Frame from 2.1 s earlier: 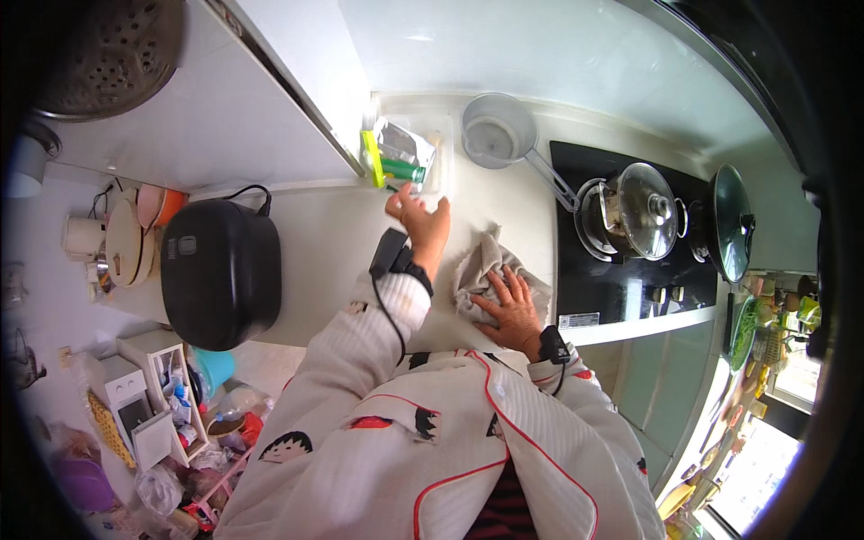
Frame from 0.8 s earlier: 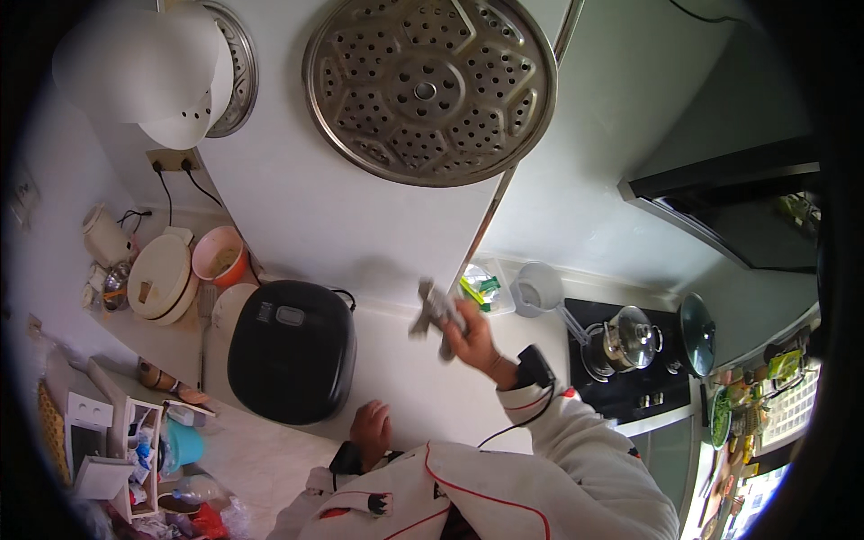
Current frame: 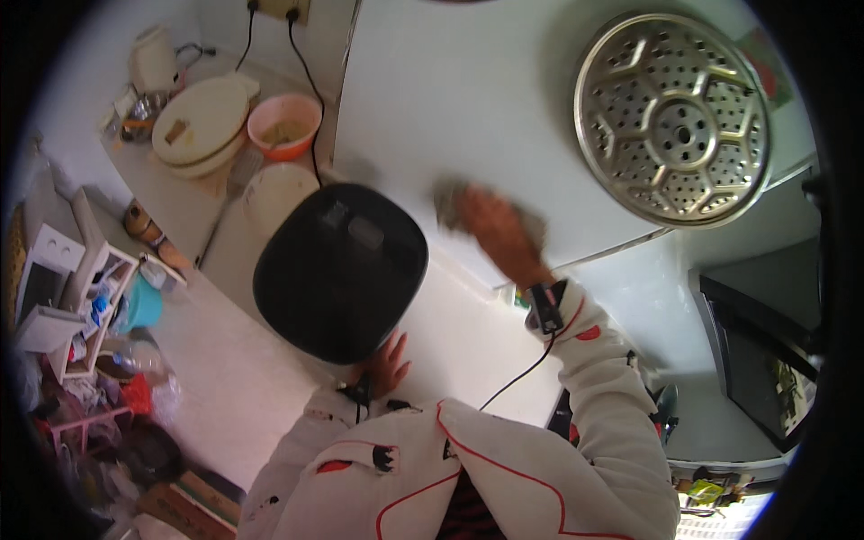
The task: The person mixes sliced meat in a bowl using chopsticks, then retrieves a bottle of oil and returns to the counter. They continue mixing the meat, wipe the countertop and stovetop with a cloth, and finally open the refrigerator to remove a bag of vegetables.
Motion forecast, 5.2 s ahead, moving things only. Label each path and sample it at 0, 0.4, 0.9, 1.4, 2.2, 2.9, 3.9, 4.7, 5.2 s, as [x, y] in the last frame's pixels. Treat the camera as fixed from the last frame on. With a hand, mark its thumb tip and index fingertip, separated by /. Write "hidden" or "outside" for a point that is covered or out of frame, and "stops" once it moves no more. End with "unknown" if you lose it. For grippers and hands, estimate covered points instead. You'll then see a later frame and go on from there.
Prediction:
gray cleaning cloth: [475, 212] [464, 253] [450, 286] [451, 344] [487, 398] [387, 383] [321, 406] [239, 247] [249, 270]
metal slotted spatula: [228, 200] [228, 200] [228, 200] [228, 200] [228, 200] [228, 200] [228, 200] [210, 202] [183, 188]
left hand: [392, 357]/[395, 332] [404, 369]/[399, 339] [412, 364]/[402, 328] [411, 363]/[407, 325] [410, 392]/[411, 366] [379, 443]/[384, 426] [323, 413]/[327, 405] [255, 281]/[236, 248] [254, 314]/[244, 271]
right hand: [478, 222]/[465, 203] [440, 248]/[424, 225] [440, 312]/[438, 285] [461, 375]/[451, 354] [479, 441]/[480, 422] [395, 419]/[380, 414] [445, 414]/[428, 403] [381, 438]/[381, 432] [377, 455]/[381, 447]

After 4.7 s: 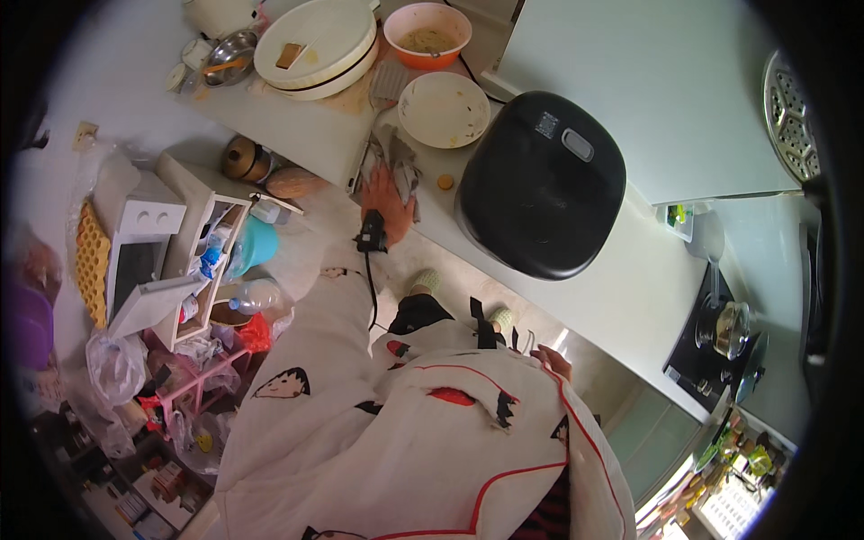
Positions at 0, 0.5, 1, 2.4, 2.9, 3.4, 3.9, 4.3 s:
gray cleaning cloth: [390, 165] [407, 188] [366, 171] [272, 119] [335, 209] [499, 299] [571, 283] [603, 304]
metal slotted spatula: [374, 119] [351, 104] [351, 104] [351, 104] [351, 104] [351, 104] hidden hidden
left hand: [413, 197]/[386, 166] [416, 232]/[403, 189] [380, 200]/[357, 166] [284, 122]/[258, 122] [322, 192]/[331, 183] [479, 320]/[507, 290] [541, 309]/[573, 289] [580, 315]/[601, 310]
right hand: [545, 351]/[541, 345] [539, 369]/[540, 360] [540, 358]/[540, 351] [538, 379]/[532, 377] [527, 345]/[525, 338] [530, 369]/[526, 363] [542, 425]/[537, 419] [538, 428]/[534, 422]

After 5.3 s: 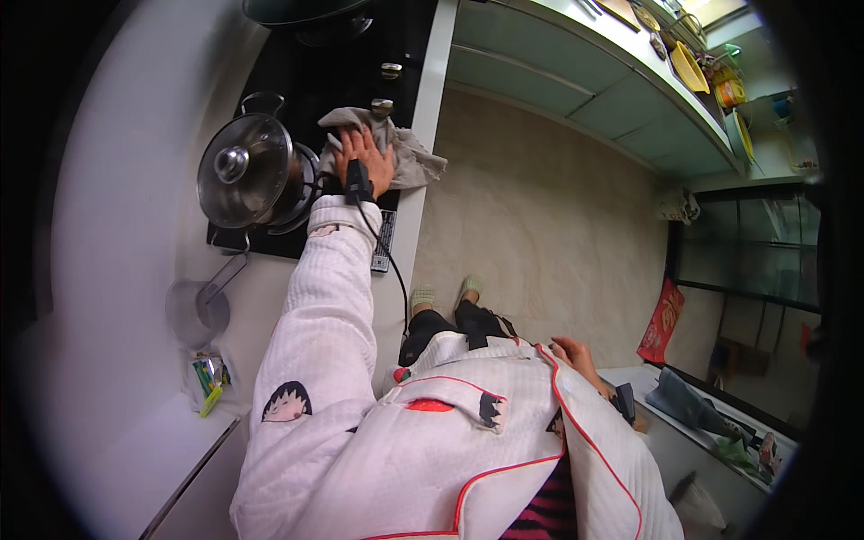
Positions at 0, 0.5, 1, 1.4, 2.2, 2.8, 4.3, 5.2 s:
gray cleaning cloth: [385, 148] [372, 196] [328, 148] [300, 112] [399, 60] [427, 37] [355, 102] [344, 77]
left hand: [389, 148]/[361, 125] [381, 202]/[349, 181] [332, 146]/[299, 143] [296, 107]/[271, 108] [428, 73]/[407, 50] [455, 61]/[442, 35] [369, 113]/[367, 113] [352, 79]/[341, 86]
right hand: [554, 347]/[552, 341] [555, 268]/[551, 265] [578, 233]/[573, 233] [580, 204]/[575, 206] [570, 179]/[567, 181] [580, 203]/[579, 203] [577, 176]/[573, 176] [574, 170]/[571, 172]

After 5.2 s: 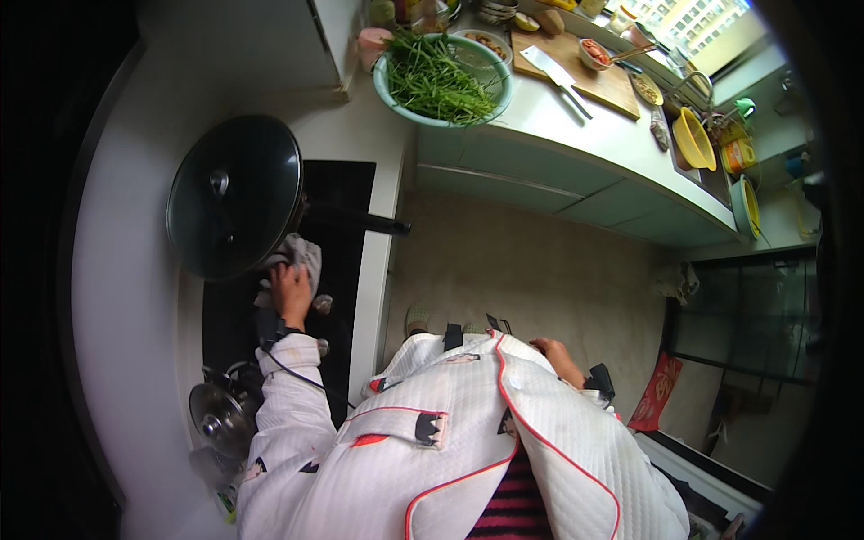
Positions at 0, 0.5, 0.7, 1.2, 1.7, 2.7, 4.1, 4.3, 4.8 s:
gray cleaning cloth: [294, 263] [447, 253] [505, 249] [634, 172] [622, 159] [692, 193] [671, 144] [649, 119] [639, 145]
left hand: [302, 267]/[294, 271] [435, 249]/[448, 253] [481, 244]/[506, 253] [512, 210]/[519, 220] [543, 174]/[544, 185] [633, 149]/[631, 144] [650, 164]/[646, 151] [645, 160]/[639, 146] [635, 152]/[626, 136]
right hand: [531, 348]/[531, 343] [510, 305]/[512, 286] [488, 287]/[501, 243] [624, 185]/[632, 167] [619, 193]/[617, 176] [684, 208]/[687, 201] [675, 163]/[674, 152] [645, 138]/[643, 124] [636, 167]/[632, 153]

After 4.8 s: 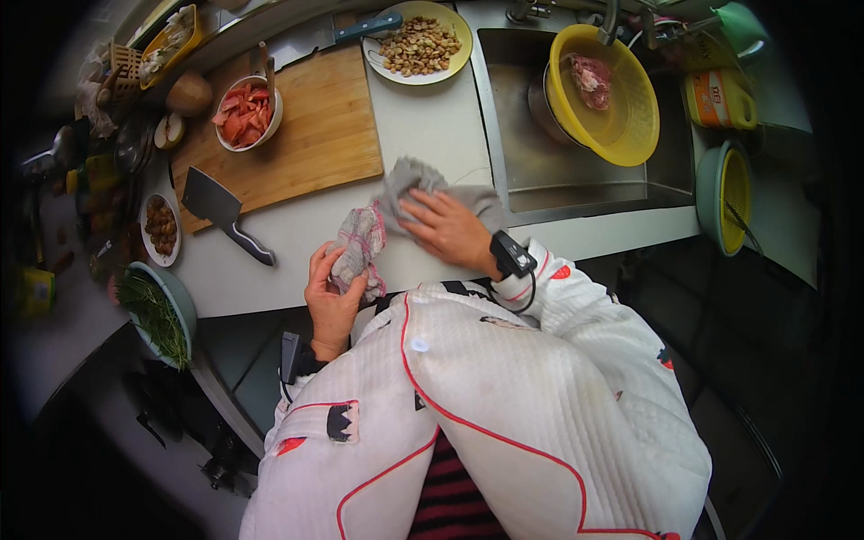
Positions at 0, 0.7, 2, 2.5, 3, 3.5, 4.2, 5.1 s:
gray cleaning cloth: [424, 193] [346, 108] [633, 208] [609, 211] stops
pink-trimmed rag: [359, 248] [328, 286] [459, 159] stops
white bowl of sliced meat: [247, 113] [247, 113] [247, 113] [247, 113] [259, 116] [350, 99] [455, 103] [414, 115]
pair of wooden chopsticks: [267, 70] [267, 70] [267, 70] [267, 70] [287, 89] [417, 94] [531, 130] [486, 141]
bunch of green vegetable stalks: [154, 315] [154, 315] [154, 315] [154, 315] [154, 315] [154, 315] [154, 315] [174, 295]
left hand: [363, 275]/[346, 247] [341, 307]/[319, 286] [368, 225]/[346, 198] [279, 250]/[251, 243] [263, 286]/[261, 276] [257, 279]/[259, 270] [236, 280]/[228, 270] [184, 312]/[165, 332]
right hand: [420, 239]/[404, 221] [351, 140]/[333, 117] [618, 219]/[636, 206] [472, 166]/[468, 146] [302, 115]/[302, 114] [392, 103]/[392, 101] [485, 118]/[481, 114] [424, 186]/[419, 177]

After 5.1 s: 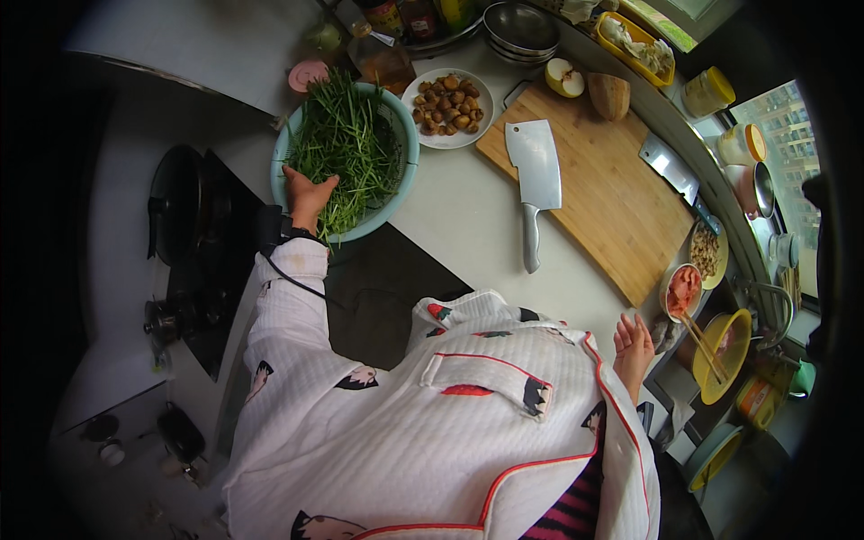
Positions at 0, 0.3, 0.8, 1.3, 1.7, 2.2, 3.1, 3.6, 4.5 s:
bunch of green vegetable stalks: [342, 153] [339, 154] [317, 153] [338, 155] [331, 145] [341, 143] [333, 155] [336, 157] [341, 144]
left hand: [335, 178]/[285, 167] [311, 168]/[267, 159] [286, 146]/[243, 129] [300, 163]/[273, 140] [349, 194]/[351, 143] [334, 177]/[303, 125] [303, 164]/[297, 146] [293, 170]/[274, 149] [376, 180]/[374, 161]
right hand: [640, 324]/[636, 314] [636, 325]/[632, 314] [632, 323]/[627, 313] [625, 320]/[618, 311] [621, 317]/[614, 308] [618, 320]/[612, 312] [613, 321]/[607, 314] stops

